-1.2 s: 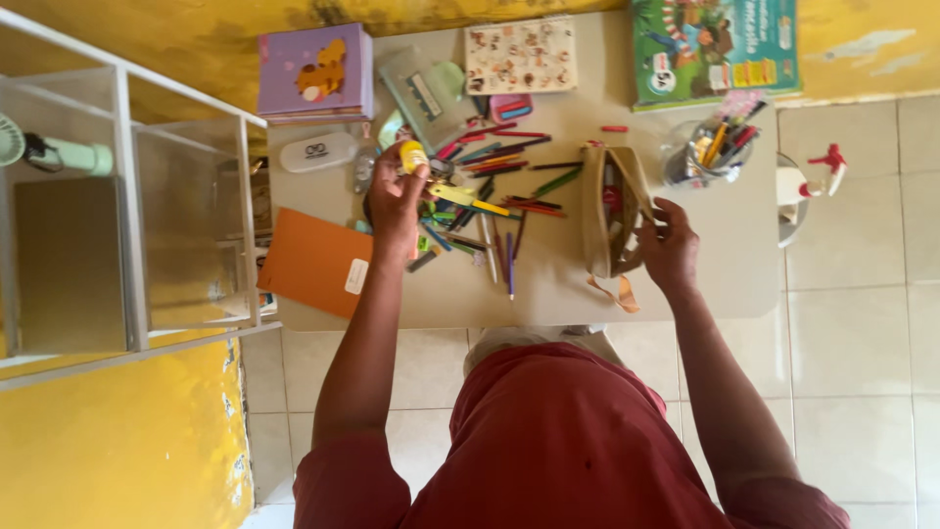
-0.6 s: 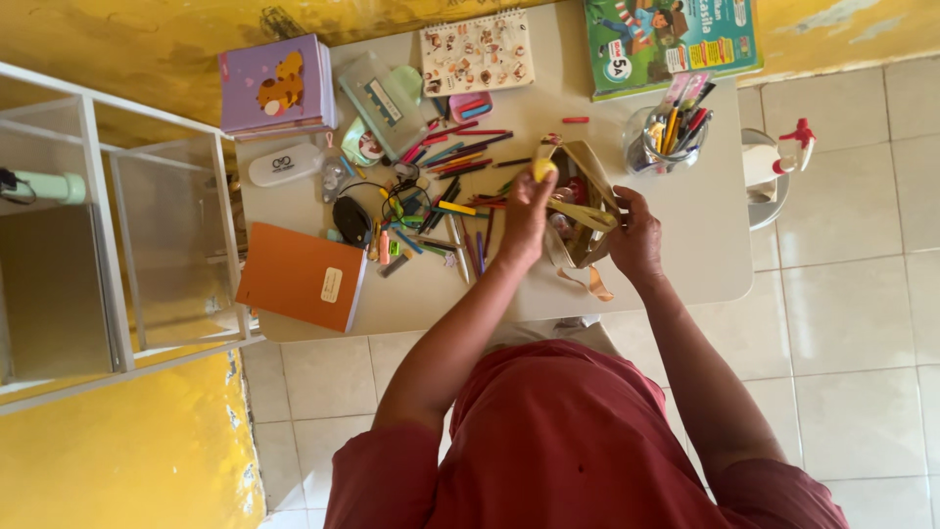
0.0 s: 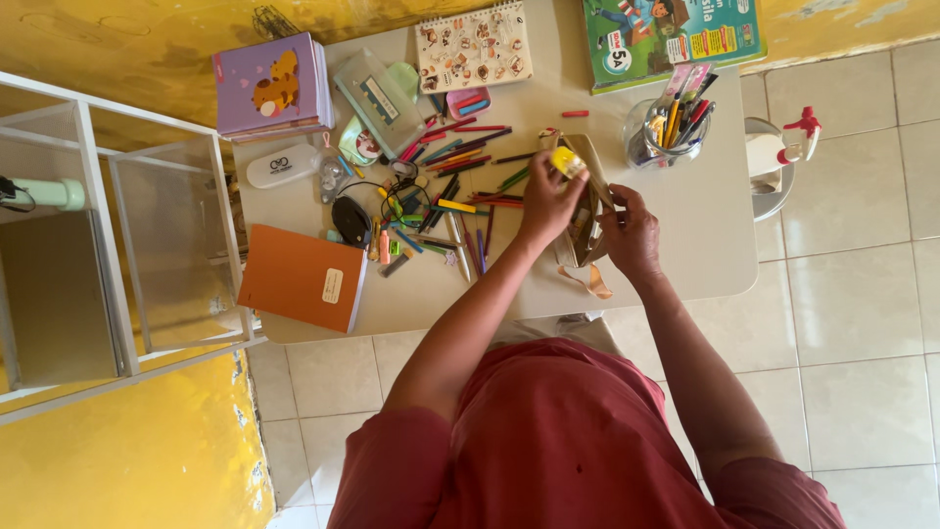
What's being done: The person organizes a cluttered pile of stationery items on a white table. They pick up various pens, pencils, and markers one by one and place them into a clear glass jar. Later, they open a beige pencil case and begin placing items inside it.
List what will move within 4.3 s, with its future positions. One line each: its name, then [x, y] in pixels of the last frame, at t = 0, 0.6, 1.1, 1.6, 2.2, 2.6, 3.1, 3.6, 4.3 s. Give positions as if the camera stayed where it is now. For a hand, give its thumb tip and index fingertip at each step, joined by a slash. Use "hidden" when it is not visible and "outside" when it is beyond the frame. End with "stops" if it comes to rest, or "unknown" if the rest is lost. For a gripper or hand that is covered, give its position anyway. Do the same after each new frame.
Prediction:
small white and pink sharpener: hidden hidden [559, 214] [562, 207] [577, 217] [576, 196] [554, 199] [535, 197] [492, 217]
small clear plastic cover: hidden hidden hidden hidden hidden hidden [409, 174] [396, 174] [453, 230]
left hand: [583, 174]/[557, 152] [563, 215]/[558, 205] [554, 215]/[549, 213] [550, 195]/[547, 191] [557, 205]/[557, 199] [398, 158]/[398, 161] [400, 166]/[395, 171] [387, 163]/[388, 165] [441, 221]/[453, 206]
right hand: [607, 210]/[612, 187] [606, 208]/[611, 187] [605, 211]/[610, 189] [598, 212]/[605, 188] [558, 229]/[569, 193] [571, 199]/[574, 193] [571, 188]/[553, 195] [552, 189]/[537, 191] [504, 219]/[495, 215]

